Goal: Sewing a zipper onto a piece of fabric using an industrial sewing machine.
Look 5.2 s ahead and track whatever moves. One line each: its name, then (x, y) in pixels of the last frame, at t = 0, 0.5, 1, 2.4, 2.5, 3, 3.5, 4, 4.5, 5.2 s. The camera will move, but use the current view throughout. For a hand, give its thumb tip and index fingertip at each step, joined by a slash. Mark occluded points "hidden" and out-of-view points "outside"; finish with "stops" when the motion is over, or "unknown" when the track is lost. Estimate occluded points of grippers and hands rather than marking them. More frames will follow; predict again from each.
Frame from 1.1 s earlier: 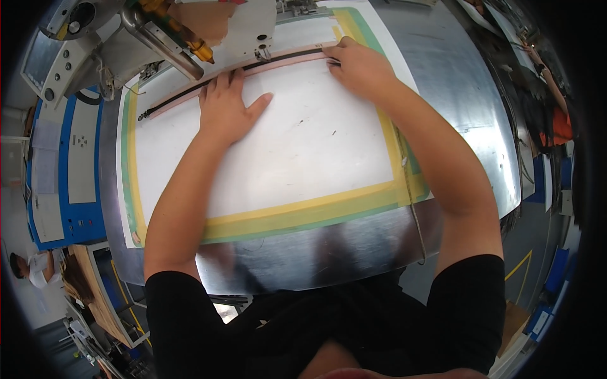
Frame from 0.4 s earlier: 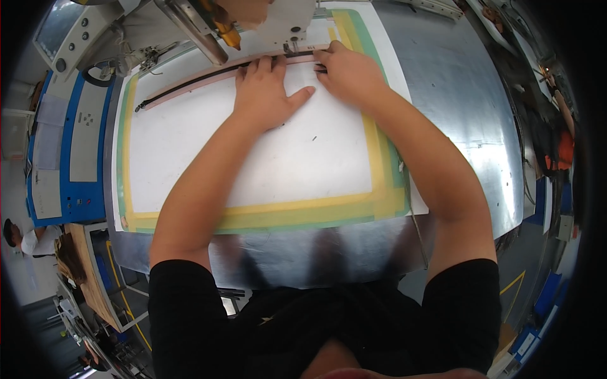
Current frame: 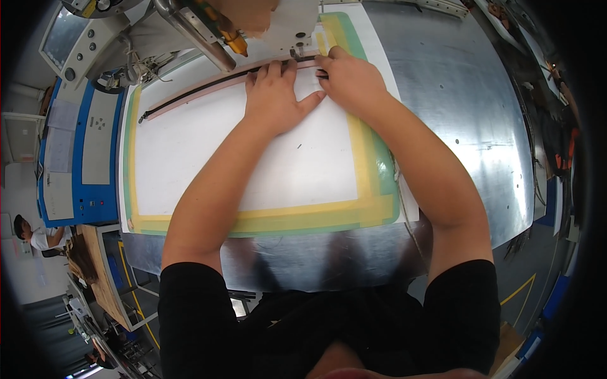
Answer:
black strap with metal clasp: (226, 78) (219, 82) (225, 80) (224, 162) (224, 164) (215, 160) (206, 173) (136, 290) (203, 281) (203, 281)
white sewing template with yellow and green taped edges: (247, 135) (237, 139) (238, 148) stops
small black thread snips: (322, 75) (321, 82) (318, 80) (298, 73) (303, 78) (369, 90) (367, 89) (377, 78) (381, 70) (390, 63)
left hand: (317, 97)/(290, 61) (305, 97)/(283, 65) (149, 110)/(144, 107) (152, 227)/(162, 242) (151, 229)/(160, 242) (171, 229)/(158, 231) (199, 208)/(190, 199) (151, 289)/(148, 288) (168, 283)/(165, 282) (211, 295)/(208, 293)
right hand: (326, 78)/(324, 65) (325, 86)/(317, 69) (325, 83)/(321, 72) (314, 78)/(304, 72) (317, 82)/(309, 75) (370, 95)/(366, 80) (367, 95)/(362, 81) (378, 81)/(372, 66) (380, 74)/(376, 59) (386, 69)/(382, 56)

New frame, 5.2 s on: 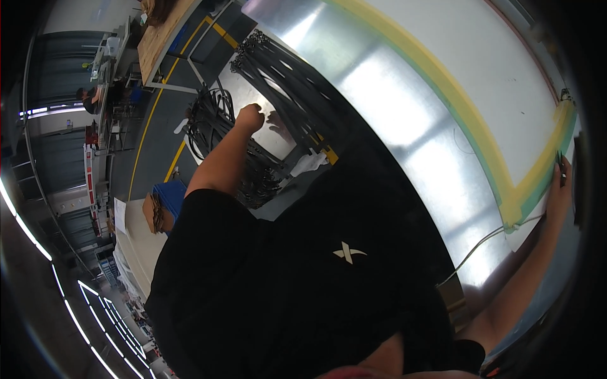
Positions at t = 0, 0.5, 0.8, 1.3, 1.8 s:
left hand: (260, 114)/(258, 111) (258, 139)/(251, 136) (249, 123)/(242, 118) (249, 122)/(248, 118) (256, 127)/(253, 121)

